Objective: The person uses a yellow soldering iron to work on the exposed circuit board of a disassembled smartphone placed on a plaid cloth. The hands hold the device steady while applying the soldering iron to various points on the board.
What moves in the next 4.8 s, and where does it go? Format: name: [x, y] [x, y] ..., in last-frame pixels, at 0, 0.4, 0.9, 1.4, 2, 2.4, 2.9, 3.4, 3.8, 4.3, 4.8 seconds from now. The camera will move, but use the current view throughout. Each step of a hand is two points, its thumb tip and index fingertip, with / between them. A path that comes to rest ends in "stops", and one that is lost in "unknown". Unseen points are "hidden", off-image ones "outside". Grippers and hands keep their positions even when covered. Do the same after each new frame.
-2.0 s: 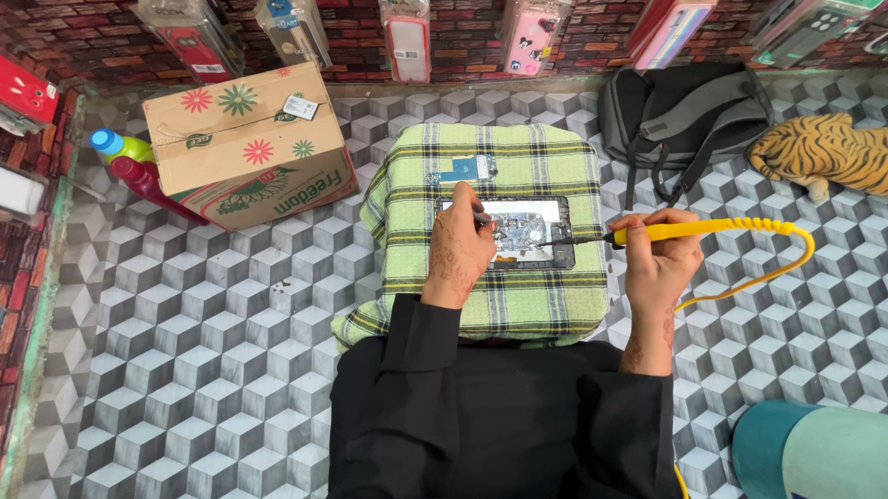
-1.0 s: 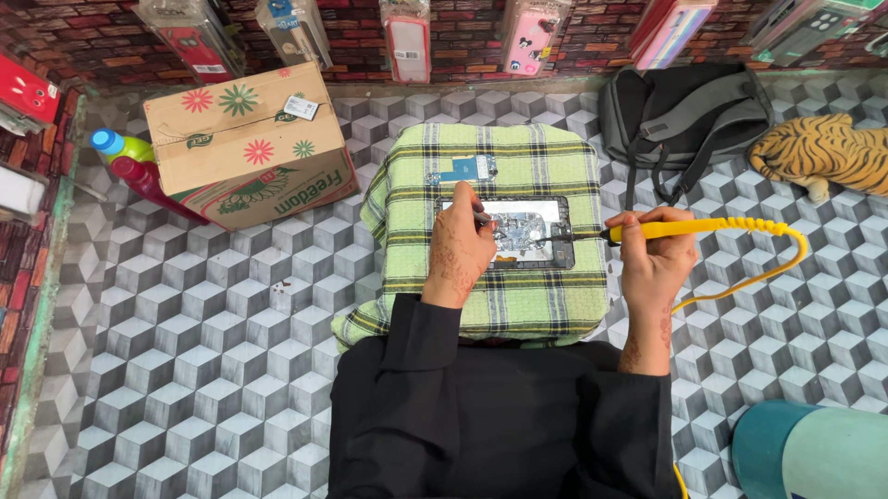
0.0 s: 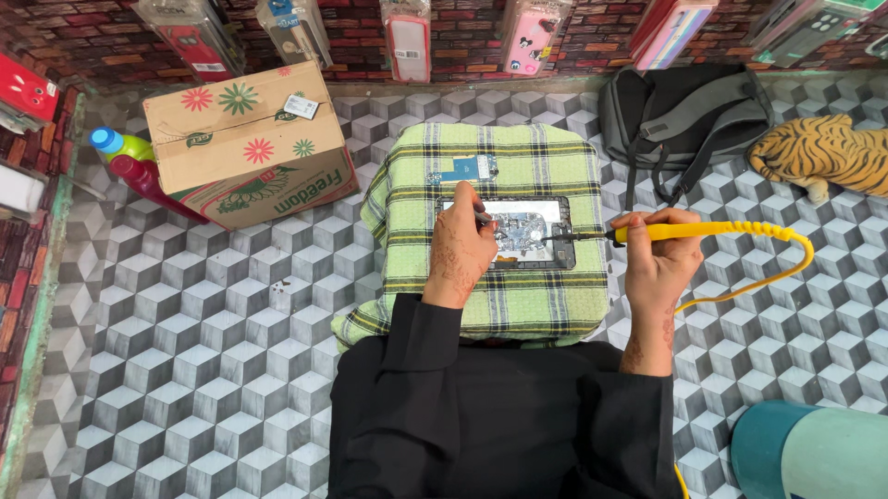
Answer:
yellow soldering iron: [672, 230] [668, 230] [663, 230] [665, 230] [663, 230] [672, 230] [669, 230] [662, 235] [663, 236] [665, 256] [671, 256]
right hand: [636, 218]/[652, 219] [632, 218]/[649, 220] [626, 218]/[643, 220] [630, 217]/[646, 220] [629, 218]/[643, 220] [638, 217]/[653, 218] [631, 218]/[650, 219] [622, 226]/[643, 224] [619, 227]/[646, 222] [626, 238]/[654, 237] [630, 239]/[656, 238]

